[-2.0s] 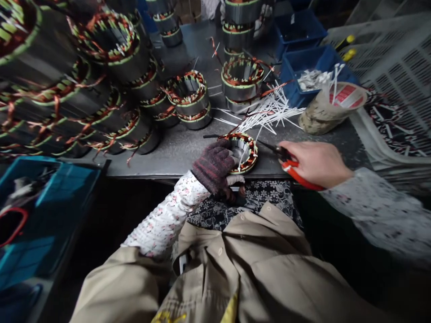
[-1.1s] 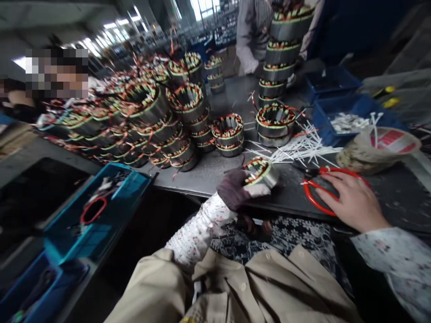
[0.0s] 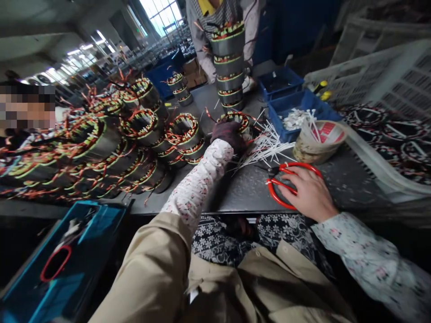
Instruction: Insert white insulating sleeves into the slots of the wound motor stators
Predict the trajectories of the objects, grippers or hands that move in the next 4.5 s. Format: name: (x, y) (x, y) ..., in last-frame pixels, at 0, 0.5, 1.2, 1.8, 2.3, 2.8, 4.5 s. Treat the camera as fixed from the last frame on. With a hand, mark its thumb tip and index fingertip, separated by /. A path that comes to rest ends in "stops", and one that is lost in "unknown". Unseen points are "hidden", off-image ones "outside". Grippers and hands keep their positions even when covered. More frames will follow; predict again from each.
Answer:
wound motor stator: (235, 127) (228, 186) (224, 191) (225, 189) (224, 189) (220, 192) (236, 190)
white plastic tie strip: hidden hidden (305, 130) (253, 218) (250, 214) (239, 201) (278, 183)
left hand: (246, 137)/(242, 128) (247, 201)/(241, 189) (255, 243)/(255, 230) (241, 204)/(238, 189) (241, 204)/(233, 180) (234, 198)/(237, 194) unknown
right hand: (280, 184)/(280, 179) (299, 169)/(298, 171) (310, 142)/(309, 137) (272, 242)/(266, 245) (264, 227)/(255, 228) (243, 202)/(243, 210) (239, 206)/(239, 207)

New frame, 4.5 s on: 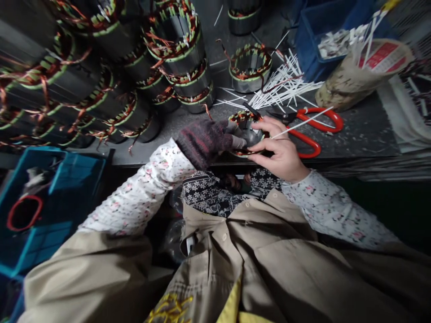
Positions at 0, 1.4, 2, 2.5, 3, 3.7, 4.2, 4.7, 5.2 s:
wound motor stator: (246, 134) (241, 132) (239, 133) (237, 133) (244, 133) (253, 132) (254, 129) (244, 131) (245, 130)
white plastic tie strip: (301, 124) (285, 90) (286, 90) (284, 90) (289, 87) (296, 83) (278, 87) (257, 72) (257, 69)
white plastic tie strip: hidden (276, 153) (258, 147) (252, 148) (276, 148) (260, 131) (262, 120) (263, 109) (268, 94)
white plastic tie strip: hidden hidden hidden hidden hidden hidden (361, 34) (271, 157) (260, 144)
right hand: (245, 155)/(246, 155) (287, 184)/(285, 189) (262, 148)/(258, 155) (258, 151)/(264, 165) (294, 138)/(300, 160) (262, 155)/(252, 152) (336, 56)/(348, 57) (286, 178)/(277, 182) (265, 145)/(262, 154)

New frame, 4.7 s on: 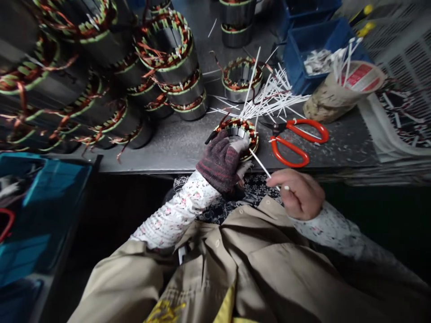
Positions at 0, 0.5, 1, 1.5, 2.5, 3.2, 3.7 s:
red-handled scissors: (290, 135) (290, 135) (290, 135) (290, 135) (290, 135) (291, 145) (288, 157)
white plastic tie strip: (251, 84) (250, 83) (251, 85) (252, 82) (260, 77) hidden hidden
white plastic tie strip: (257, 119) (261, 106) (258, 115) (260, 115) hidden hidden hidden
white plastic tie strip: (264, 168) (254, 154) (252, 157) (266, 163) (250, 150) (241, 144) (237, 142)
left hand: (250, 163)/(249, 144) (249, 162)/(247, 131) (250, 159)/(255, 151) (251, 160)/(250, 146) (252, 162)/(240, 160) unknown
right hand: (278, 189)/(269, 192) (258, 155)/(255, 164) (254, 157)/(256, 168) (289, 164)/(279, 178) (250, 86)/(254, 131) (285, 149)/(281, 130) (275, 157)/(270, 142)

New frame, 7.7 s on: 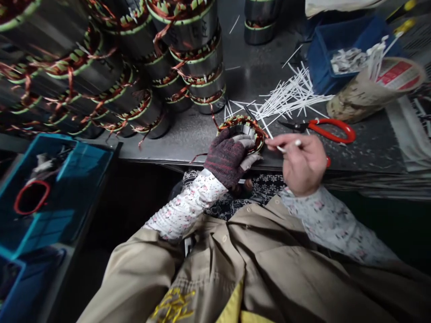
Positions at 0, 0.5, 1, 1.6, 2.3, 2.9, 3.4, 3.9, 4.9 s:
wound motor stator: (242, 137) (243, 137) (240, 136) (238, 137) (236, 138) stops
white plastic tie strip: (279, 146) (264, 159) (258, 153) (259, 152) (263, 151) (256, 153) (255, 157) (260, 158) (258, 153)
left hand: (259, 157)/(256, 143) (259, 155)/(251, 125) (254, 149)/(259, 143) (257, 153)/(262, 146) (256, 153)/(261, 148) (255, 155)/(262, 146) (254, 155)/(262, 145) (253, 154)/(263, 146) (256, 153)/(259, 147)
right hand: (283, 145)/(271, 143) (273, 166)/(269, 174) (261, 151)/(262, 161) (260, 152)/(262, 161) (263, 151)/(267, 160) (258, 153)/(264, 163) (258, 156)/(262, 166) (262, 162)/(266, 172) (262, 154)/(265, 169)

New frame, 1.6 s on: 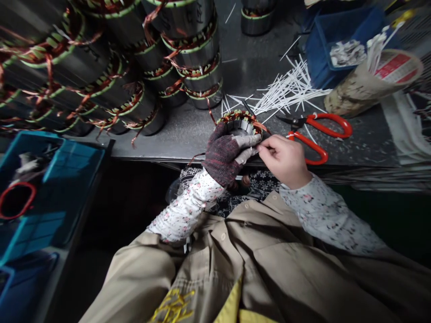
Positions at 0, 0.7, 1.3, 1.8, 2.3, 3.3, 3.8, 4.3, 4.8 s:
wound motor stator: (239, 132) (239, 133) (239, 132) (239, 134) (239, 132) (239, 133) (242, 133) (246, 134) (252, 131)
white plastic tie strip: (259, 148) (262, 147) (255, 150) (255, 153) (259, 155) (258, 150) (278, 146) (275, 123) (282, 118)
left hand: (256, 149)/(262, 142) (256, 149)/(260, 144) (255, 151)/(261, 142) (253, 152)/(261, 141) (253, 150)/(262, 142) (256, 149)/(258, 143) (261, 150)/(252, 115) (252, 165)/(254, 134) unknown
right hand: (260, 148)/(262, 157) (262, 147)/(267, 156) (258, 149)/(263, 160) (257, 152)/(261, 163) (262, 158)/(266, 169) (262, 150)/(265, 165) (295, 128)/(301, 147) (248, 155)/(252, 152) (255, 153)/(257, 154)

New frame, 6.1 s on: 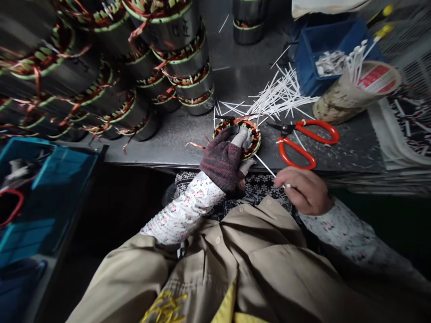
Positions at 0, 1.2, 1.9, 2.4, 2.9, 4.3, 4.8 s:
wound motor stator: (238, 140) (238, 138) (247, 140) (248, 139) (243, 143) stops
white plastic tie strip: (263, 115) (262, 117) hidden hidden (255, 90) (253, 87) (255, 86)
white plastic tie strip: (268, 169) (273, 151) hidden hidden hidden hidden hidden
white plastic tie strip: hidden hidden hidden hidden (346, 86) (254, 157) (256, 157)
tape-roll holder with white strips: (354, 93) (354, 93) (354, 93) (357, 93) (342, 95) (340, 98) (340, 98)
left hand: (251, 160)/(248, 130) (252, 153)/(250, 145) (243, 160)/(254, 143) (240, 161)/(243, 155) (253, 163)/(247, 159) (254, 159)/(251, 128) (254, 156)/(258, 150)
right hand: (283, 185)/(279, 192) (282, 155)/(277, 169) (276, 136)/(271, 140) (323, 109)/(344, 93) (348, 102)/(348, 97) (265, 164)/(261, 170) (259, 158)/(259, 167)

